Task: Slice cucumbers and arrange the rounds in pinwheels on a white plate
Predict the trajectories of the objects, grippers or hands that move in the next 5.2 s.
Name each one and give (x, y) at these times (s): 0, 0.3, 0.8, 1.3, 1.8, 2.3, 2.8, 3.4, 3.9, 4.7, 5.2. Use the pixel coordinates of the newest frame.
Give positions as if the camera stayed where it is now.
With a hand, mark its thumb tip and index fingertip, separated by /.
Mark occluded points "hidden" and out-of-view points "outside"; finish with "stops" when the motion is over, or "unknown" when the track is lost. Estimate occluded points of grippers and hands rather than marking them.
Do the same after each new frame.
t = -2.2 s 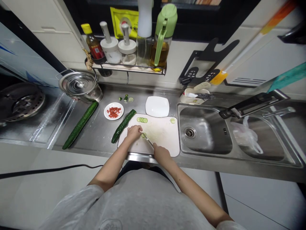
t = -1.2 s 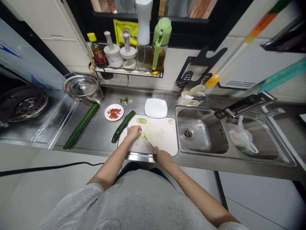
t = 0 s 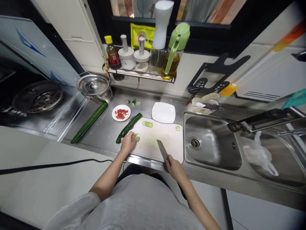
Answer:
black-handled kitchen knife: (164, 152) (163, 152) (163, 152) (163, 152) (164, 152) (163, 152) (158, 150) (155, 149) (155, 149) (156, 150) (158, 153)
cucumber slice: (151, 125) (151, 125) (151, 125) (151, 125) (151, 125) (150, 136) stops
left hand: (135, 138)/(135, 136) (134, 135)/(134, 133) (135, 135)/(136, 134) (148, 126)/(148, 123) (149, 125)/(152, 124) (148, 135)/(150, 134) (145, 136)/(147, 134) stops
right hand: (168, 160)/(167, 158) (168, 160)/(167, 157) (168, 160)/(167, 157) (168, 160)/(167, 159) (168, 160)/(166, 159) (167, 160)/(166, 159) (163, 158)/(162, 156) (160, 156)/(158, 153) (162, 156)/(158, 152) (162, 157)/(159, 153) (165, 163)/(162, 160)

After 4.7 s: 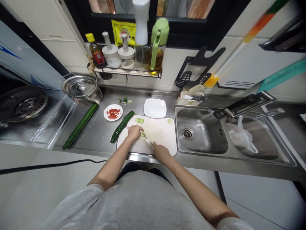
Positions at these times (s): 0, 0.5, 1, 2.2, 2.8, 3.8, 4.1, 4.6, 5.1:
black-handled kitchen knife: (151, 144) (153, 147) (161, 139) (159, 138) (160, 138) (160, 138) (160, 138) (155, 139) (150, 143)
cucumber slice: (143, 134) (143, 134) (143, 134) (132, 134) hidden hidden hidden hidden hidden
cucumber slice: (142, 121) (142, 121) (142, 121) (142, 121) (142, 121) (143, 123) (143, 134) stops
left hand: (139, 132)/(143, 131) (140, 132)/(142, 131) (142, 134)/(142, 132) (128, 132)/(129, 131) (137, 124)/(137, 121) (141, 123)/(143, 121) (141, 132)/(143, 131) (139, 133)/(140, 131) (140, 133)/(140, 131)
right hand: (157, 150)/(154, 147) (160, 155)/(157, 152) (165, 148)/(165, 146) (163, 147)/(162, 145) (163, 147)/(162, 145) (163, 147)/(162, 144) (163, 146)/(162, 144) (161, 148)/(159, 145) (157, 150)/(154, 147)

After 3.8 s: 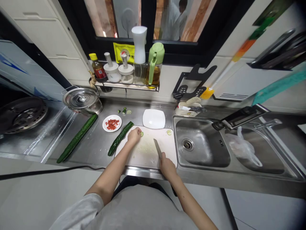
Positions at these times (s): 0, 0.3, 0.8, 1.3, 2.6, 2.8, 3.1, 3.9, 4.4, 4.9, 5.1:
black-handled kitchen knife: (159, 150) (158, 150) (154, 152) (149, 156) (148, 156) (149, 156) (152, 161) (158, 160) (159, 159) stops
cucumber slice: (142, 134) (142, 145) (141, 147) (141, 148) (141, 147) (142, 148) (142, 147) (130, 146) hidden hidden hidden
left hand: (140, 134)/(141, 132) (140, 144)/(142, 143) (137, 144)/(139, 142) (139, 145)/(139, 142) (139, 145)/(139, 142) (139, 146)/(139, 142) (140, 146)/(140, 143) (126, 145)/(128, 144) (132, 139)/(133, 135) (139, 132)/(140, 131) (137, 132)/(140, 132)
right hand: (163, 160)/(161, 157) (162, 160)/(161, 156) (160, 162)/(158, 158) (155, 164)/(153, 160) (155, 165)/(151, 160) (156, 166)/(153, 161) (161, 172)/(157, 165) (162, 168)/(160, 164) (163, 166)/(162, 163) stops

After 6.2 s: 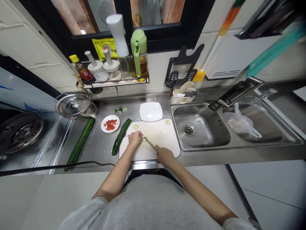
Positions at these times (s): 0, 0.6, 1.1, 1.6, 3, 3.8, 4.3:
cucumber slice: (144, 140) (144, 140) (144, 139) (145, 139) (131, 141) hidden hidden
cucumber slice: (136, 127) (136, 127) (136, 127) (136, 127) (136, 127) (137, 126) (139, 132)
left hand: (141, 137)/(143, 136) (141, 137)/(144, 136) (141, 137)/(144, 136) (143, 138)/(143, 137) (128, 141)/(129, 141) (136, 127)/(136, 125) (139, 132)/(139, 131)
right hand: (159, 152)/(156, 149) (160, 152)/(156, 148) (160, 153)/(156, 148) (165, 159)/(161, 155) stops

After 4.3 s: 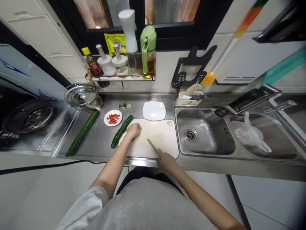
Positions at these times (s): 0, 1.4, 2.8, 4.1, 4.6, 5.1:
black-handled kitchen knife: (154, 148) (146, 145) (147, 150) (151, 147) (163, 142) (173, 136)
cucumber slice: (140, 129) (144, 138) (144, 137) (131, 137) stops
left hand: (139, 129)/(140, 128) (142, 136)/(141, 134) (141, 136)/(141, 134) (129, 137)/(129, 135) (130, 136)/(130, 134) (133, 137)/(133, 133)
right hand: (161, 157)/(158, 153) (157, 153)/(153, 149) (160, 158)/(157, 155) (161, 153)/(162, 151) (169, 147)/(170, 142) (176, 139)/(178, 136)

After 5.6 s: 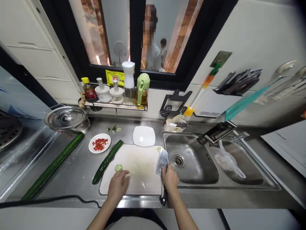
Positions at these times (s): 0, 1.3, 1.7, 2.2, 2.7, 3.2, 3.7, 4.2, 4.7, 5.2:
square white plate: (144, 136) (144, 135) (142, 152) (139, 168) stops
left hand: (128, 176)/(129, 172) (132, 139)/(133, 137) (127, 157)/(127, 154) (126, 173)/(124, 170) (125, 173)/(124, 170) (125, 174)/(125, 172) (124, 175)/(124, 169) (115, 171)/(114, 169) (117, 168)/(117, 164) (116, 167)/(117, 165)
right hand: (164, 166)/(167, 166) (156, 138)/(155, 137) (156, 154)/(155, 153) (154, 170)/(153, 168) (153, 170)/(153, 169) (153, 171)/(152, 169) (154, 170)/(154, 168) stops

